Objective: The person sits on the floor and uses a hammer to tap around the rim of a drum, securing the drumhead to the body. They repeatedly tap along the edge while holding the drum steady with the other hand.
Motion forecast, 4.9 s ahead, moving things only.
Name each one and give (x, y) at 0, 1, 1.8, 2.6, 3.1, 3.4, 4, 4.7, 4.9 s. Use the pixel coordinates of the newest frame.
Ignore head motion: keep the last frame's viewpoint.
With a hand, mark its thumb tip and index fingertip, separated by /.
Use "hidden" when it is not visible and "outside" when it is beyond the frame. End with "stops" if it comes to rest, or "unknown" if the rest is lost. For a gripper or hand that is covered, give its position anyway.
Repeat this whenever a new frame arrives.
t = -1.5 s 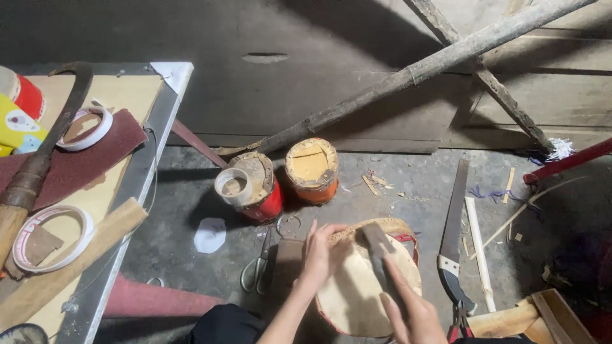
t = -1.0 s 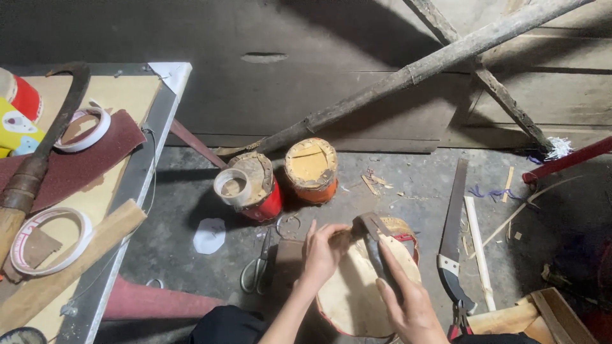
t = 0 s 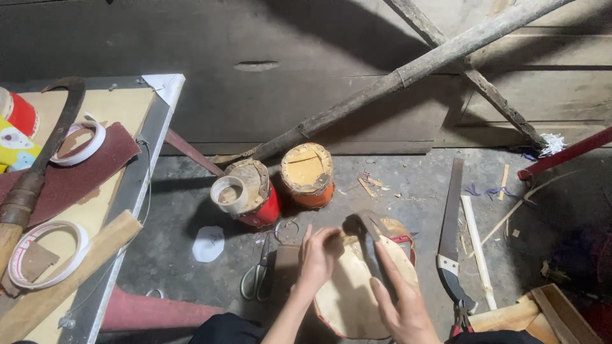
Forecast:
claw hammer: (377, 256) (385, 256) (392, 260) (376, 263) (401, 257) (402, 258) (401, 257) (387, 254) (386, 254)
tan woven strap: (393, 226) (349, 234) (348, 235) (388, 227) (365, 227) (366, 228) (365, 228) (397, 225) (398, 225)
left hand: (339, 248)/(341, 231) (341, 242)/(344, 229) (339, 241)/(344, 232) (342, 235)/(341, 233) (351, 242)/(344, 234) (355, 240)/(344, 236) (348, 240)/(346, 232) (347, 243)/(345, 234) (351, 240)/(349, 237)
right hand: (373, 282)/(377, 245) (385, 289)/(391, 248) (389, 294)/(395, 249) (376, 292)/(378, 249) (398, 278)/(403, 242) (400, 280)/(405, 241) (399, 280)/(402, 240) (386, 277)/(388, 237) (385, 277)/(387, 236)

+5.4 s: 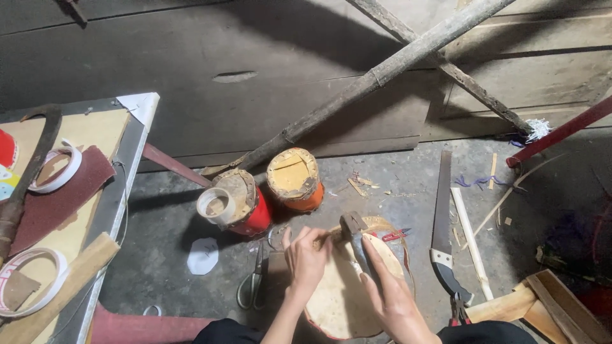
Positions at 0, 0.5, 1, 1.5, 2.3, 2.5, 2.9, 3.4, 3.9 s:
claw hammer: (362, 253) (345, 257) (345, 255) (348, 254) (366, 257) (376, 255) (356, 261) (344, 254) (346, 251)
tan woven strap: (377, 223) (368, 223) (367, 223) (368, 223) (378, 224) (341, 229) (372, 222) stops
left hand: (332, 236)/(328, 236) (330, 235)/(326, 240) (327, 236)/(327, 245) (333, 234)/(331, 243) (334, 240)/(329, 237) (334, 238)/(329, 234) (335, 235)/(331, 234) (309, 249)/(323, 232) (325, 235)/(326, 245)
right hand: (363, 277)/(363, 237) (346, 283)/(345, 243) (346, 279)/(342, 240) (351, 281)/(347, 240) (367, 281)/(368, 240) (377, 281)/(376, 240) (359, 285)/(357, 245) (346, 279)/(344, 239) (351, 280)/(353, 237)

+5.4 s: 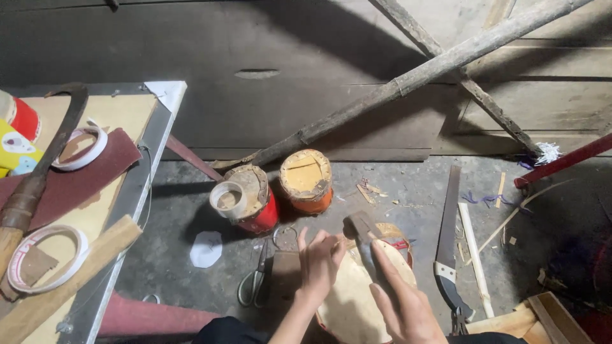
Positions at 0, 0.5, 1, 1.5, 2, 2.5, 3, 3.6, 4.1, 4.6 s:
claw hammer: (371, 258) (379, 257) (369, 261) (366, 262) (368, 263) (363, 262) (365, 264) (384, 267) (504, 317) outside
tan woven strap: (388, 229) (393, 233) (386, 230) (385, 230) (388, 231) (382, 231) (384, 230) (393, 234) (390, 233) (402, 238)
left hand: (340, 239)/(342, 244) (350, 240)/(343, 247) (345, 246)/(346, 244) (343, 249)/(345, 246) (346, 249)/(337, 256) (342, 247)/(343, 242) (346, 248)/(341, 246) (339, 254)/(340, 238) (341, 246)/(342, 237) (340, 249)/(339, 234)
right hand: (374, 288)/(373, 244) (381, 286)/(384, 244) (369, 286)/(370, 248) (368, 287)/(367, 247) (371, 290)/(371, 247) (365, 289)/(365, 250) (366, 292)/(365, 248) (385, 291)/(387, 253) (496, 316)/(511, 299) (481, 341)/(501, 330)

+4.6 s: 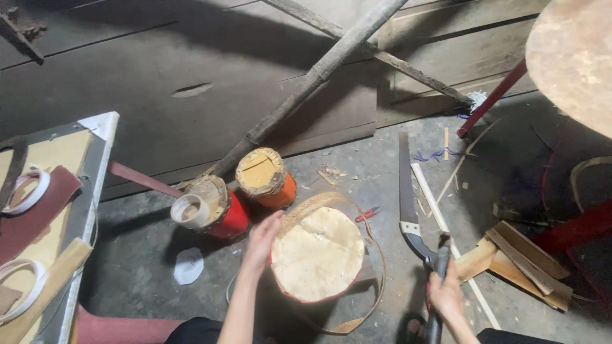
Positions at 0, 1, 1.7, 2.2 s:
claw hammer: (440, 275) (373, 291) stops
large drum with cream drumhead: (318, 255) (316, 255) (306, 262) (304, 265)
tan woven strap: (335, 199) (327, 196) (318, 202) (328, 204)
right hand: (434, 273)/(451, 259) (381, 240)/(379, 230) (337, 247)/(345, 233) (408, 255)/(401, 250)

